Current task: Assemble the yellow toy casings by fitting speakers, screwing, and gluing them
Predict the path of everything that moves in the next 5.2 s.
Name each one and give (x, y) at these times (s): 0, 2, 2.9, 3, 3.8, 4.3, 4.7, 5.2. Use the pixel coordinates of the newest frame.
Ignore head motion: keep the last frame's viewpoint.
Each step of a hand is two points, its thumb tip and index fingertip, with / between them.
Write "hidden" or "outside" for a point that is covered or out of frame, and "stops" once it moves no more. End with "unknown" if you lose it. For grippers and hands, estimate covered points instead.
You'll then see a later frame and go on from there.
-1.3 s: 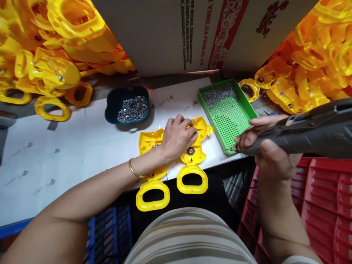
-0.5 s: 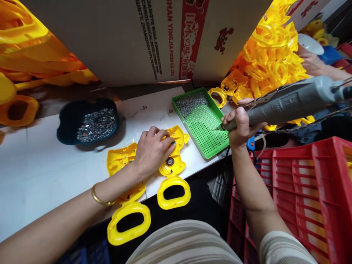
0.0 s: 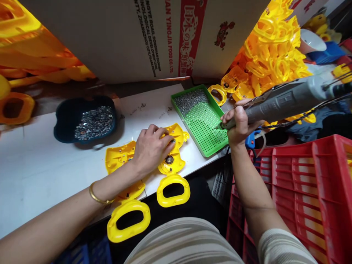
grey electric screwdriver: (279, 103) (205, 104) (252, 138) (247, 142) (236, 129) (259, 150) (274, 163) (299, 164)
left hand: (174, 142)/(171, 139) (171, 142)/(171, 142) (216, 179)/(212, 162) (213, 179)/(212, 163) (217, 184)/(214, 165) (234, 211)/(230, 186) (231, 207)/(228, 191) (200, 185)/(207, 188)
right hand: (239, 107)/(238, 105) (172, 124)/(170, 109) (243, 193)/(208, 120) (254, 197)/(207, 127) (246, 204)/(228, 203) (252, 189)/(234, 179) (248, 204)/(228, 173) (303, 187)/(249, 157)

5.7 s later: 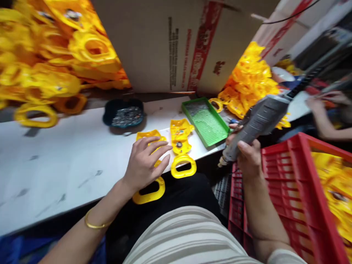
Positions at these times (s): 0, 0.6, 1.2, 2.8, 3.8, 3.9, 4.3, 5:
grey electric screwdriver: (256, 125) (231, 132) (235, 126) (226, 137) (230, 144) (230, 144) (226, 145) (230, 130)
left hand: (170, 157)/(174, 149) (166, 162)/(158, 141) (130, 119)/(129, 116) (132, 111)/(131, 118) (190, 168)/(189, 163) (190, 169)/(189, 163) (191, 167)/(191, 167) (193, 172)/(187, 156)
right hand: (237, 141)/(232, 133) (219, 142)/(215, 129) (224, 133)/(219, 125) (216, 140)/(211, 133) (233, 144)/(227, 142) (233, 144)/(227, 142) (228, 146)/(221, 142) (220, 132)/(215, 127)

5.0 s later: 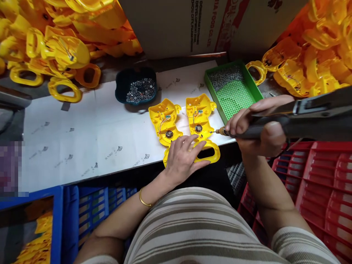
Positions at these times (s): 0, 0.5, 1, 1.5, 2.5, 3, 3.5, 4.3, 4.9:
grey electric screwdriver: (300, 123) (271, 107) (266, 102) (267, 108) (270, 121) (271, 126) (258, 124) (247, 126) (251, 106)
left hand: (209, 161)/(204, 143) (208, 165)/(203, 145) (208, 166)/(203, 146) (207, 166)/(202, 147) (152, 99)/(144, 91) (148, 88)/(138, 86) (195, 145)/(198, 134) (199, 148)/(204, 133) (210, 167)/(211, 148)
right hand: (271, 125)/(261, 113) (230, 118)/(229, 103) (218, 119)/(221, 112) unknown

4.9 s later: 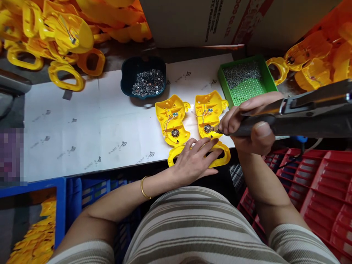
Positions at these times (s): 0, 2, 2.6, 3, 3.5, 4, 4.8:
grey electric screwdriver: (297, 117) hidden hidden hidden (262, 142) (256, 142) (243, 118)
yellow toy casing with handle: (174, 129) (174, 129) (174, 129) (174, 129) (174, 129) (174, 129) (182, 130)
left hand: (217, 170)/(220, 150) (158, 93)/(160, 86) (161, 96)/(164, 93) (193, 147)/(195, 135) (194, 149)/(199, 135) (195, 150)/(200, 132) (197, 149)/(177, 122)

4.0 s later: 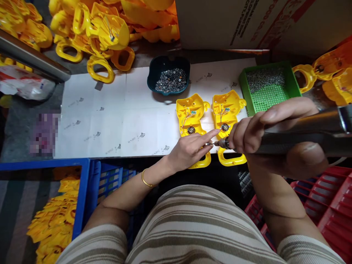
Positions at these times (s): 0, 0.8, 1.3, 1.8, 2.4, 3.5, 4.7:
grey electric screwdriver: (303, 136) (284, 116) (276, 112) (281, 93) (302, 118) (293, 136) (277, 142)
yellow toy casing with handle: (191, 126) (200, 127) stops
left hand: (212, 147)/(220, 131) (212, 148)/(195, 119) (212, 148)/(195, 120) (212, 145)/(198, 119) (179, 89)/(173, 81) (208, 133)/(208, 134) (207, 148)/(210, 153)
right hand: (311, 153)/(272, 122) (235, 127)/(235, 111) (226, 126)/(218, 118) (229, 124)/(218, 109) (314, 120)/(295, 104) (306, 141)/(279, 123) (265, 159)/(247, 136)

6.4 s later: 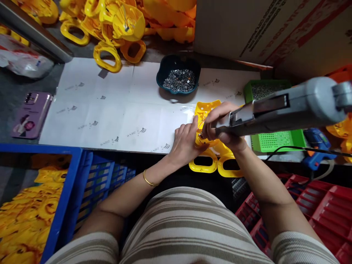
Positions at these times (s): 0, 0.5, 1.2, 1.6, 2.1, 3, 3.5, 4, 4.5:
grey electric screwdriver: (281, 110) outside outside stops
yellow toy casing with handle: (206, 132) (206, 126) (209, 107) (206, 105) (202, 106) (205, 106) stops
yellow toy casing with handle: (228, 144) (228, 144) (224, 127) (214, 128) (208, 131) (204, 134) (201, 133) stops
blue hot glue gun: (317, 148) (317, 148) (317, 148) (324, 145) (343, 219) (274, 168) (270, 167) stops
left hand: (208, 143)/(200, 119) (222, 162)/(231, 144) (197, 143)/(211, 144) (180, 131)/(200, 137) (177, 126)/(188, 132) (233, 156)/(243, 128) stops
right hand: (218, 143)/(210, 125) (350, 140)/outside (351, 182)/(343, 175) (315, 151)/(316, 153) (304, 208)/(302, 196) (261, 175)/(249, 169) (258, 173)/(247, 171) (256, 174)/(247, 176) (257, 173)/(253, 186)

